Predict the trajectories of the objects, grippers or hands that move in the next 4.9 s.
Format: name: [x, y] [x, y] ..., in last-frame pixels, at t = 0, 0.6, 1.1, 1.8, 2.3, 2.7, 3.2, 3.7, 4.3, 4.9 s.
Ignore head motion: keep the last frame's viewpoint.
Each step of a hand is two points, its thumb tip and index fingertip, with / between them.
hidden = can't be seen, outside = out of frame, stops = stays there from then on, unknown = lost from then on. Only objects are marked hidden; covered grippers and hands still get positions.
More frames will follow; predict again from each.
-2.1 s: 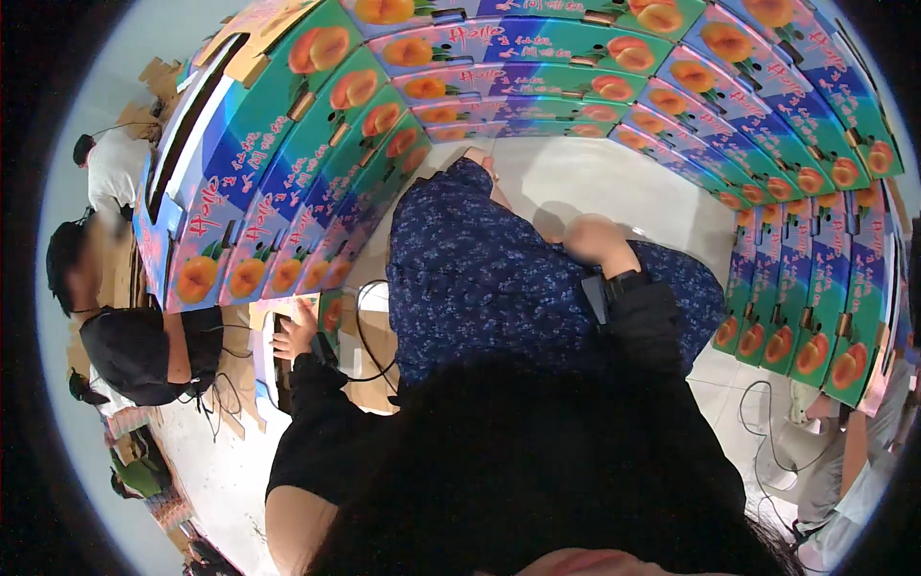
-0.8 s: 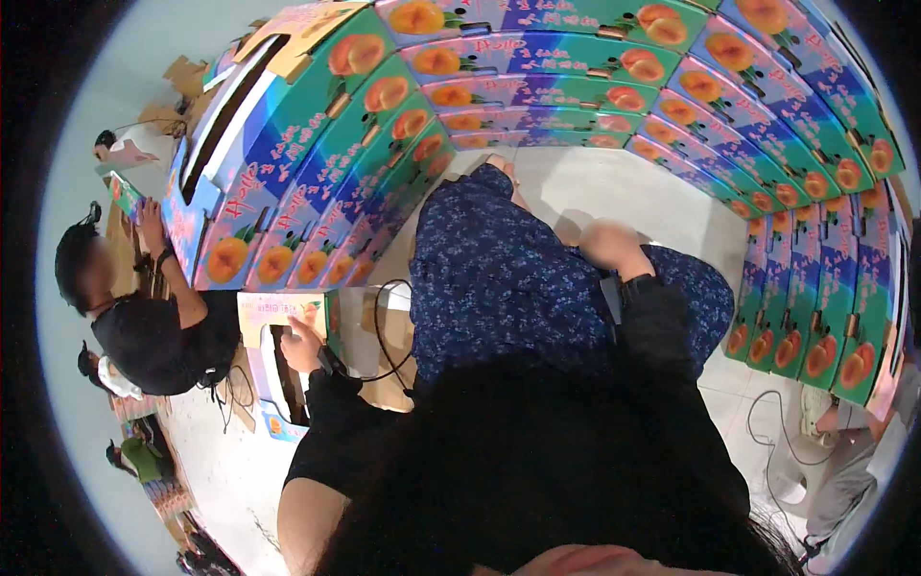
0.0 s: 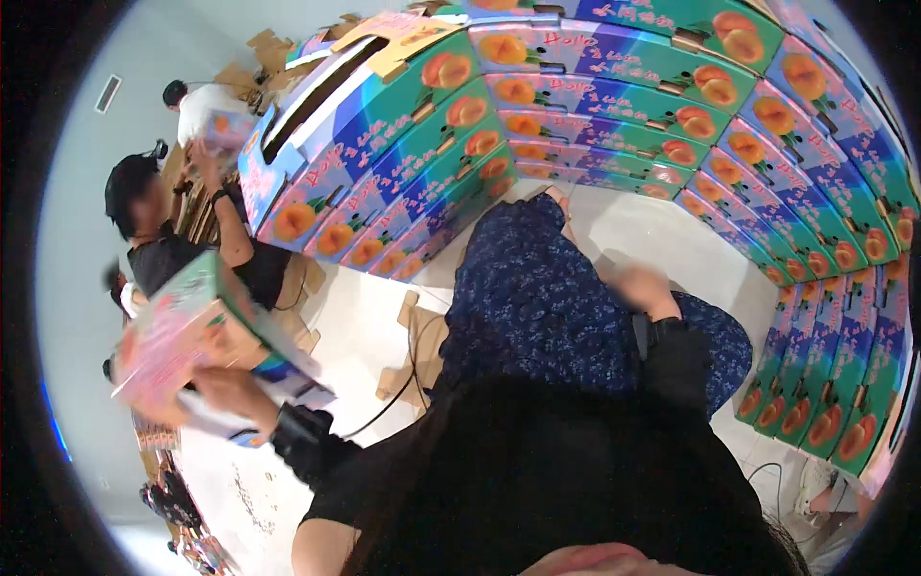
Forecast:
colorful peach gift box: [213, 353] [229, 55] [320, 48] [345, 47] [349, 46] [344, 47] [344, 47] [321, 84] stops
left hand: [210, 366]/[193, 366] [168, 56]/[178, 36] outside outside/[348, 7] outside/[343, 9] outside [226, 216]/[178, 216] [247, 187]/[176, 200] [250, 192]/[208, 181] [212, 133]/[231, 115]

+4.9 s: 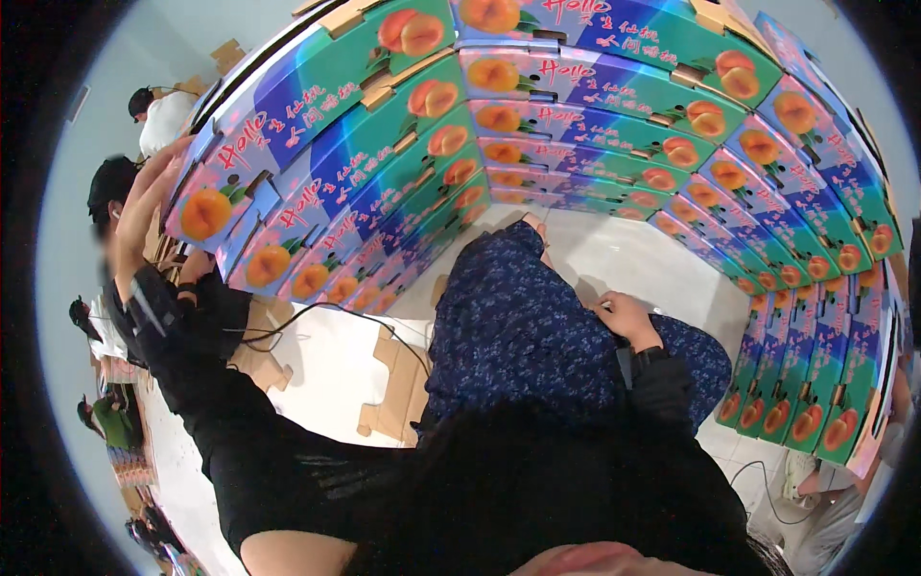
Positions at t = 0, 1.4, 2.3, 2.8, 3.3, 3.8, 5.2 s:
colorful peach gift box: [288, 108] [283, 122] [254, 136] [268, 123] [260, 135] [277, 136] [277, 136]
left hand: [173, 164]/[193, 142] [195, 210]/[188, 168] [166, 200]/[172, 173] [185, 211]/[189, 182] [187, 214]/[188, 186] [198, 272]/[186, 263] [353, 356]/[309, 330]
right hand: [596, 309]/[601, 304] [593, 309]/[599, 305] [580, 300]/[587, 287] [577, 307]/[584, 297] [575, 305]/[582, 297] [571, 302]/[577, 298] [589, 303]/[592, 297]

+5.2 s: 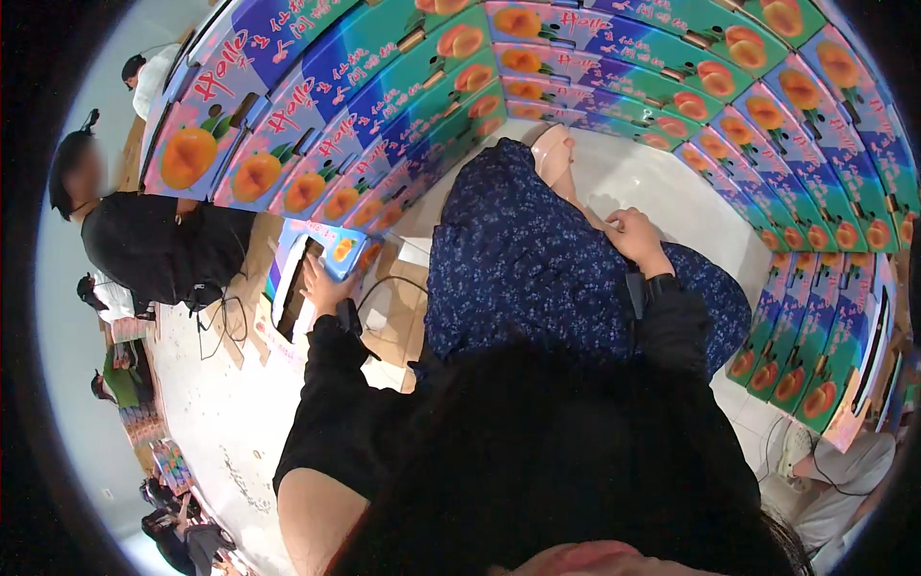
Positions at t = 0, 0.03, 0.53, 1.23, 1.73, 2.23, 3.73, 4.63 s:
colorful peach gift box: [314, 281] [314, 281] [310, 280] [279, 335] [188, 362] [81, 278] [631, 261] [832, 415]
left hand: [356, 280]/[310, 255] [357, 276]/[310, 252] [366, 261]/[316, 248] [233, 291]/[245, 337] [183, 277]/[166, 364] [191, 256]/[69, 369] [554, 345]/[581, 349] [632, 314]/[675, 355]
right hand: [607, 229]/[610, 223] [607, 229]/[610, 223] [605, 228]/[609, 223] [597, 228]/[602, 223] [594, 223]/[601, 220] [589, 220]/[598, 219] [741, 245]/[726, 180] [804, 509]/[817, 514]

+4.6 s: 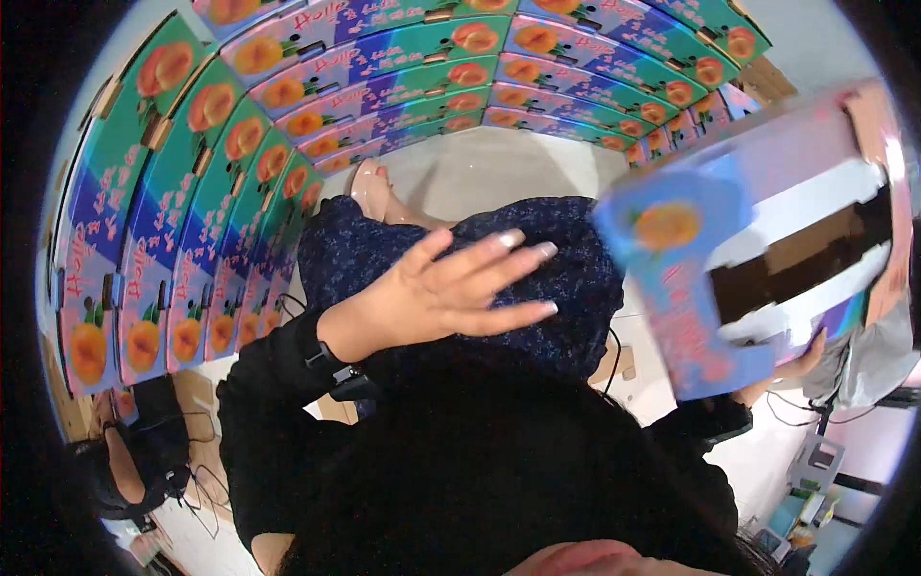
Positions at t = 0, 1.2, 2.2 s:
colorful peach gift box: [763, 245] [778, 221] [786, 211]
left hand: [489, 288]/[545, 299] [403, 284]/[427, 245] [404, 274]/[421, 244]
right hand: [797, 333]/[815, 327] [777, 292]/[768, 278] [814, 313]/[804, 291]

